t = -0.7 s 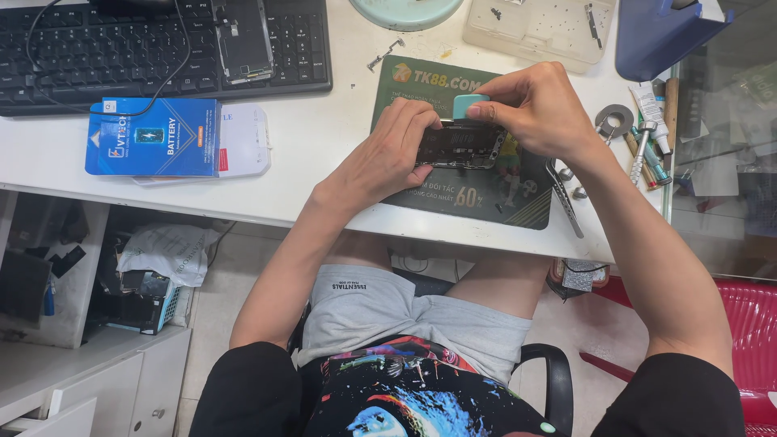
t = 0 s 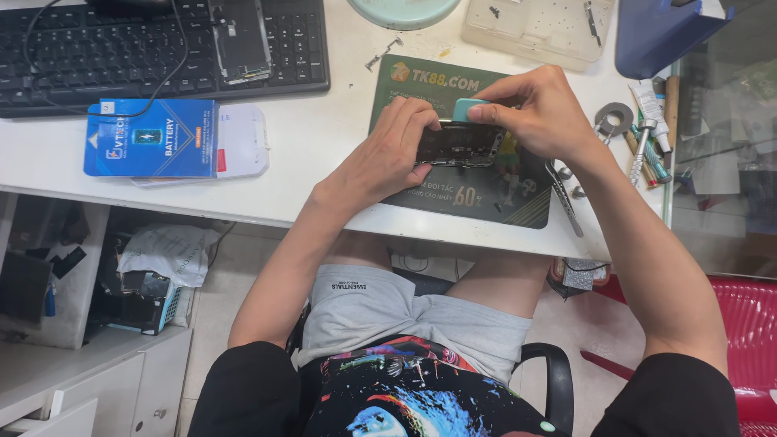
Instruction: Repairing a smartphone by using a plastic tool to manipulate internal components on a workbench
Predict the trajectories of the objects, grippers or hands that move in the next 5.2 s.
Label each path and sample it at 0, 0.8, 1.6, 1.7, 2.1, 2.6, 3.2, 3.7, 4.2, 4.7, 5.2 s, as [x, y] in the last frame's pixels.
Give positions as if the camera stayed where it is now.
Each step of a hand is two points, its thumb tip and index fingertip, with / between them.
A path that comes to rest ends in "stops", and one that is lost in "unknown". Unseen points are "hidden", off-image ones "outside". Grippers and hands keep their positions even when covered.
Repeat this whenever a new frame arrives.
teal plastic pry tool: [470, 110] [470, 111] [469, 113] [470, 113] [476, 112] [485, 118] [479, 119] [479, 120] [554, 88] [448, 103] [440, 106]
left hand: [419, 159]/[431, 127] [416, 155]/[433, 129] [411, 152]/[438, 127] [413, 150]/[438, 128] [414, 143]/[442, 130] [413, 146]/[440, 128] [416, 151]/[440, 126] [413, 144]/[439, 129] [415, 151]/[432, 116] [419, 158]/[424, 98] [413, 152]/[420, 109]
right hand: [469, 113]/[471, 106] [468, 114]/[464, 109] [467, 115]/[463, 108] [467, 115]/[464, 109] [474, 111]/[474, 114] [486, 116]/[483, 107] [476, 122]/[471, 108] [473, 120]/[478, 112] [559, 81]/[555, 83] [443, 100]/[449, 95] [434, 108]/[440, 102]

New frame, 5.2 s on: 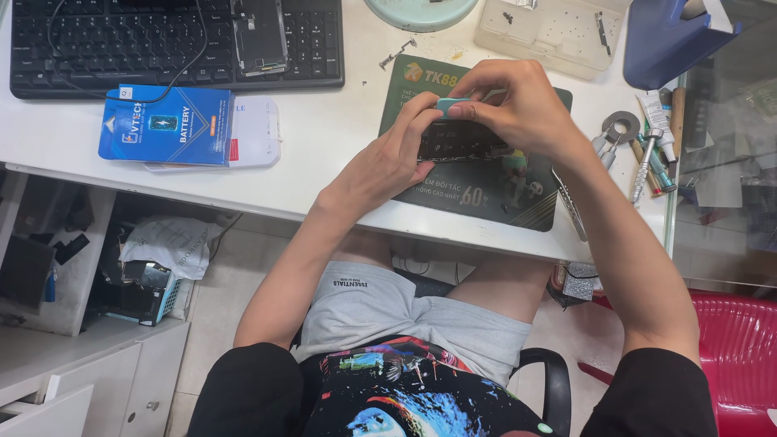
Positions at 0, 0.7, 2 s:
teal plastic pry tool: [453, 108] [452, 109] [549, 182]
black phone battery: [459, 140] [462, 141] [474, 184]
right hand: [447, 110]/[453, 104] [444, 110]/[450, 108] [550, 178]/[554, 167]

